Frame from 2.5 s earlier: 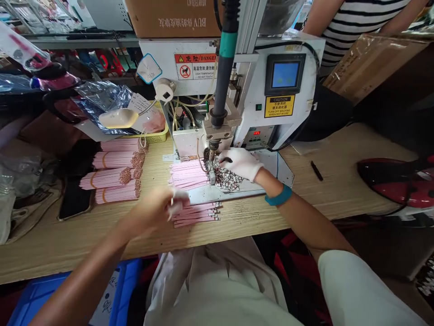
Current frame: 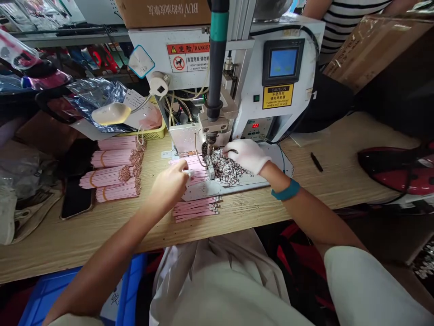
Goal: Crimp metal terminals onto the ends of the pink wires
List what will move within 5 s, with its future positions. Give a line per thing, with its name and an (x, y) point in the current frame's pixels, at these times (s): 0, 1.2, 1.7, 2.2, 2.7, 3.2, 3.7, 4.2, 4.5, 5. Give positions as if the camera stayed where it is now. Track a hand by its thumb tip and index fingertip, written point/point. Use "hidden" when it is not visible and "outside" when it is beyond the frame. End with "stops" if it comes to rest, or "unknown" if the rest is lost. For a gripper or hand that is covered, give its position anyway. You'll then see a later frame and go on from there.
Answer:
pink wire: hidden (201, 166) (202, 166) (202, 167) (202, 165) (208, 200) hidden hidden hidden hidden
left hand: (187, 177)/(187, 181) (204, 171)/(203, 172) (205, 169)/(203, 172) (205, 170)/(204, 171) (203, 168)/(199, 172) (201, 205)/(208, 200) (189, 179)/(192, 182) (201, 168)/(196, 174) stops
right hand: (227, 154)/(222, 156) (212, 164)/(212, 161) (213, 164)/(211, 161) (212, 164)/(214, 160) (216, 160)/(217, 157) (228, 155)/(222, 157) (221, 154)/(220, 156) (214, 164)/(214, 160) stops

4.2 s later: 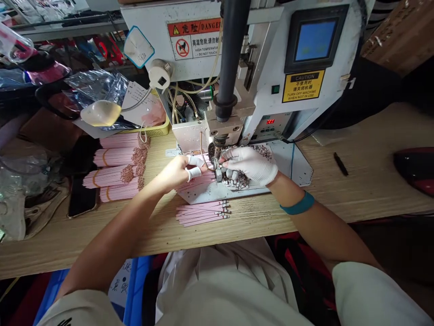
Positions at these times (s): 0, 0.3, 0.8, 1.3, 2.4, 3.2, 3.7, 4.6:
left hand: (207, 170)/(202, 176) (207, 173)/(204, 177) (207, 173)/(205, 175) (205, 172)/(202, 176) (210, 172)/(206, 176) (209, 172)/(208, 174) (208, 173)/(207, 174) (202, 194)/(204, 194)
right hand: (222, 166)/(222, 162) (220, 167)/(220, 163) (220, 167)/(221, 163) (220, 167)/(222, 162) (221, 165)/(226, 169) (220, 164)/(229, 169) (219, 165)/(225, 170) (234, 168)/(229, 168)

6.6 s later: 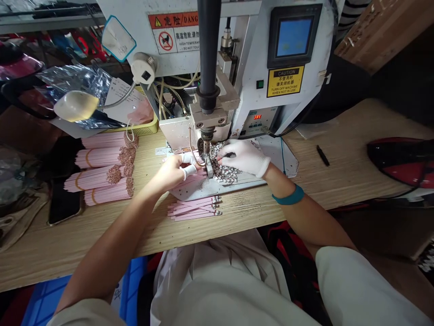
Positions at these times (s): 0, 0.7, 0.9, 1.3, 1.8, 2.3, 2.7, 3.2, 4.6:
left hand: (202, 168)/(197, 171) (201, 169)/(195, 172) (201, 169)/(194, 172) (201, 168)/(195, 173) (197, 170)/(192, 172) (198, 168)/(197, 171) (198, 178)/(197, 179) (191, 171)/(195, 174) (189, 168)/(194, 169)
right hand: (221, 159)/(218, 159) (216, 158)/(216, 158) (211, 162)/(211, 159) (210, 163)/(211, 158) (210, 163)/(212, 157) (210, 164)/(212, 157) (219, 162)/(216, 160) (218, 158)/(216, 157) (212, 164)/(212, 161)

